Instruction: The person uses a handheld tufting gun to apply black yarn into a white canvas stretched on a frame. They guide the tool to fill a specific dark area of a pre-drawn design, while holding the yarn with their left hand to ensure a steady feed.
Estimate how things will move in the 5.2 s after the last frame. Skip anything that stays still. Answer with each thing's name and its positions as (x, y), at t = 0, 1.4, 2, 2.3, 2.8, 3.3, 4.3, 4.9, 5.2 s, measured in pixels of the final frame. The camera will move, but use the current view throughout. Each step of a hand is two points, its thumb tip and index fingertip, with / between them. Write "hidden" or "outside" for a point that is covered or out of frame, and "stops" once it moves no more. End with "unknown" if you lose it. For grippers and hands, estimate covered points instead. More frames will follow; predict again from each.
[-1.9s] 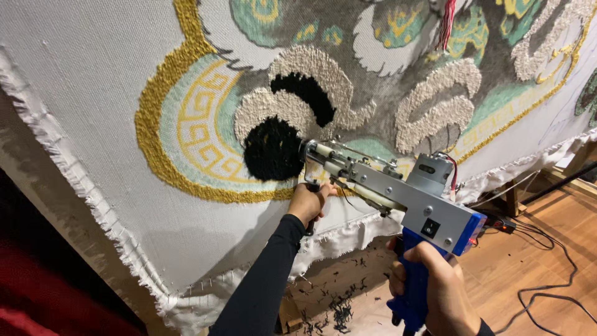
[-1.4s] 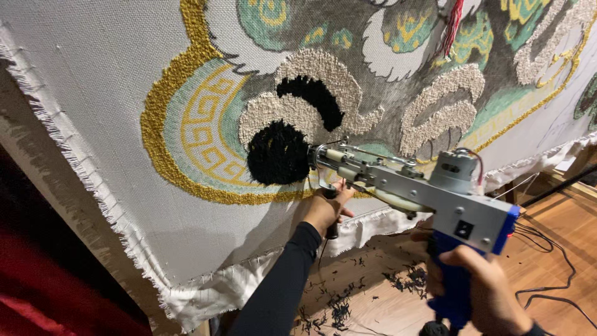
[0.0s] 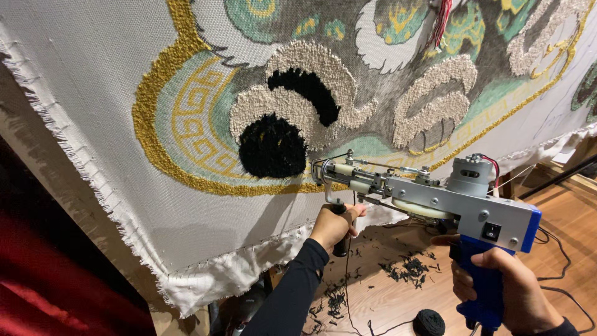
silver and blue tufting gun: (457, 205) (413, 203) (415, 201) (415, 202) (405, 206) (406, 206) (410, 198) (421, 202) (453, 202)
left hand: (361, 207)/(364, 215) (333, 198)/(337, 203) (337, 205)/(335, 209) (337, 205)/(335, 209) (327, 195)/(330, 201) (326, 191)/(328, 197) (327, 184)/(329, 188) (335, 188)/(334, 180) (356, 192)/(357, 188)
right hand: (480, 258)/(448, 251) (421, 248)/(401, 238) (425, 248)/(403, 237) (424, 251)/(404, 241) (408, 253)/(395, 251) (406, 252)/(391, 249) (408, 246)/(395, 240) (425, 254)/(402, 237) (471, 259)/(446, 242)

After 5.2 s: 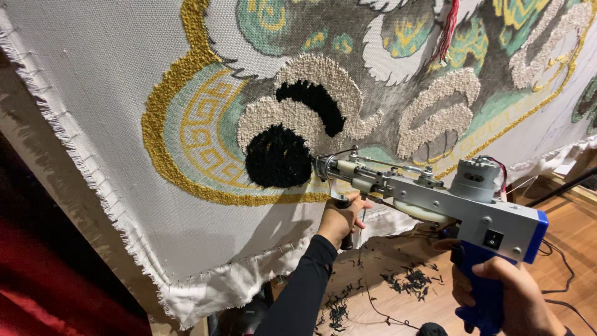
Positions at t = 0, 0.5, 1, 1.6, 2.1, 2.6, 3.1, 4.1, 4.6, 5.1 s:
silver and blue tufting gun: (461, 212) (486, 217) (460, 215) (453, 213) (428, 211) (421, 213) (413, 214) (417, 212) (434, 207) (482, 210)
left hand: (362, 200)/(363, 196) (376, 202)/(377, 201) (368, 213)/(370, 220) (364, 218)/(364, 221) (348, 206)/(348, 208) (343, 206)/(343, 215) (335, 200)/(335, 203) (333, 198)/(336, 197) (348, 197)/(342, 189) (370, 200)/(373, 207)
right hand: (481, 269)/(454, 252) (509, 276)/(465, 250) (484, 269)/(453, 256) (478, 265)/(444, 252) (441, 261)/(419, 248) (431, 262)/(410, 248) (418, 261)/(404, 258) (419, 262)/(400, 255) (448, 261)/(427, 249) (508, 270)/(460, 244)

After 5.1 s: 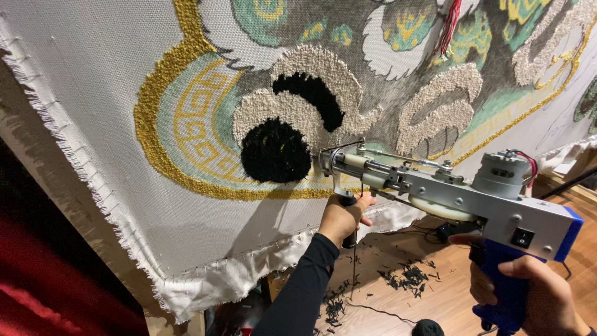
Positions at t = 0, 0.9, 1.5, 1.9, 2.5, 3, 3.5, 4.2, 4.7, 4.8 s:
silver and blue tufting gun: (483, 207) (464, 206) (453, 203) (429, 204) (416, 215) (414, 211) (418, 206) (420, 209) (479, 214) (491, 215)
left hand: (368, 196)/(372, 203) (365, 211)/(365, 216) (359, 208)/(359, 213) (344, 201)/(345, 204) (331, 199)/(333, 201) (328, 195)/(330, 199) (331, 191)/(332, 200) (334, 191)/(334, 191) (372, 196)/(380, 206) (376, 194)/(383, 206)
right hand: (508, 268)/(460, 241) (491, 259)/(451, 244) (477, 254)/(449, 247) (441, 255)/(423, 240) (419, 266)/(402, 260) (417, 260)/(398, 256) (420, 257)/(396, 250) (424, 264)/(401, 249) (502, 276)/(461, 248) (518, 280)/(469, 248)

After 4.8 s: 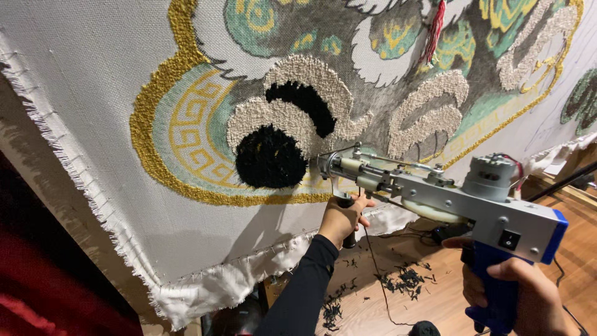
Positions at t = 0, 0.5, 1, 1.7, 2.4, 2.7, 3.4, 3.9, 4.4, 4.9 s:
silver and blue tufting gun: (473, 211) (462, 209) (451, 205) (435, 202) (411, 203) (403, 209) (406, 205) (409, 205) (418, 202) (467, 207)
left hand: (365, 195)/(372, 206) (359, 205)/(366, 209) (355, 213)/(361, 217) (348, 204)/(351, 209) (335, 201)/(337, 204) (325, 200)/(327, 206) (324, 197)/(325, 205) (325, 196)/(327, 199) (332, 198)/(333, 192) (363, 201)/(364, 198)
right hand: (499, 272)/(454, 244) (489, 263)/(449, 246) (476, 256)/(443, 245) (452, 247)/(426, 249) (416, 248)/(396, 237) (410, 256)/(394, 254) (409, 251)/(385, 249) (414, 254)/(393, 251) (427, 254)/(402, 240) (494, 264)/(451, 245)

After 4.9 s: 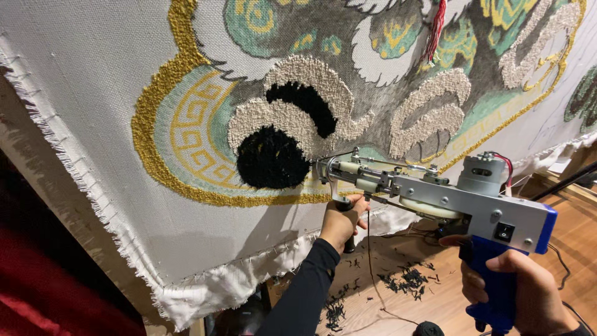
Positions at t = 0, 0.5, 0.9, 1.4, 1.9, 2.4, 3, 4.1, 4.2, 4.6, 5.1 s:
silver and blue tufting gun: (469, 206) (481, 207) (459, 203) (459, 203) (480, 205) (477, 209) (455, 205) (448, 203) (449, 203) (440, 201) (414, 210)
left hand: (364, 201)/(366, 198) (370, 202)/(372, 201) (363, 208)/(365, 214) (362, 210)/(364, 215) (371, 205)/(375, 211) (369, 205)/(372, 212) (355, 206)/(359, 211) (352, 211)/(355, 217) (351, 211)/(356, 216) (349, 207)/(349, 215) (337, 204)/(337, 209)
right hand: (497, 264)/(453, 245) (510, 264)/(460, 243) (485, 256)/(450, 245) (485, 255)/(449, 244) (506, 255)/(466, 241) (498, 254)/(458, 247) (476, 250)/(439, 244) (471, 248)/(436, 242) (471, 249)/(436, 242) (460, 248)/(430, 243) (421, 256)/(402, 249)

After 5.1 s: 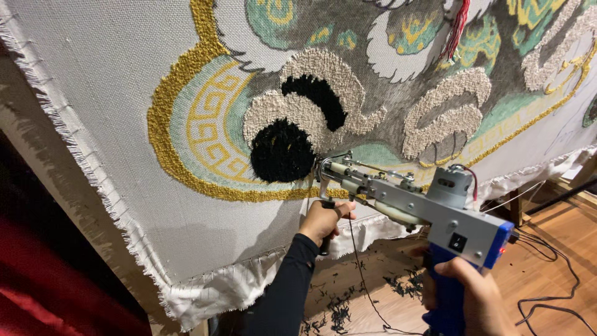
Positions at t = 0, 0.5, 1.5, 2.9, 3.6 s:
silver and blue tufting gun: (435, 215) (416, 231) (421, 222) (421, 218) (463, 206)
left hand: (352, 205)/(351, 210) (336, 204)/(332, 213) (332, 200)/(328, 212) (336, 195)/(332, 207) (367, 200)/(362, 194)
right hand: (443, 264)/(421, 255) (416, 276)/(403, 260) (415, 266)/(400, 257) (419, 268)/(403, 259) (482, 261)/(467, 259)

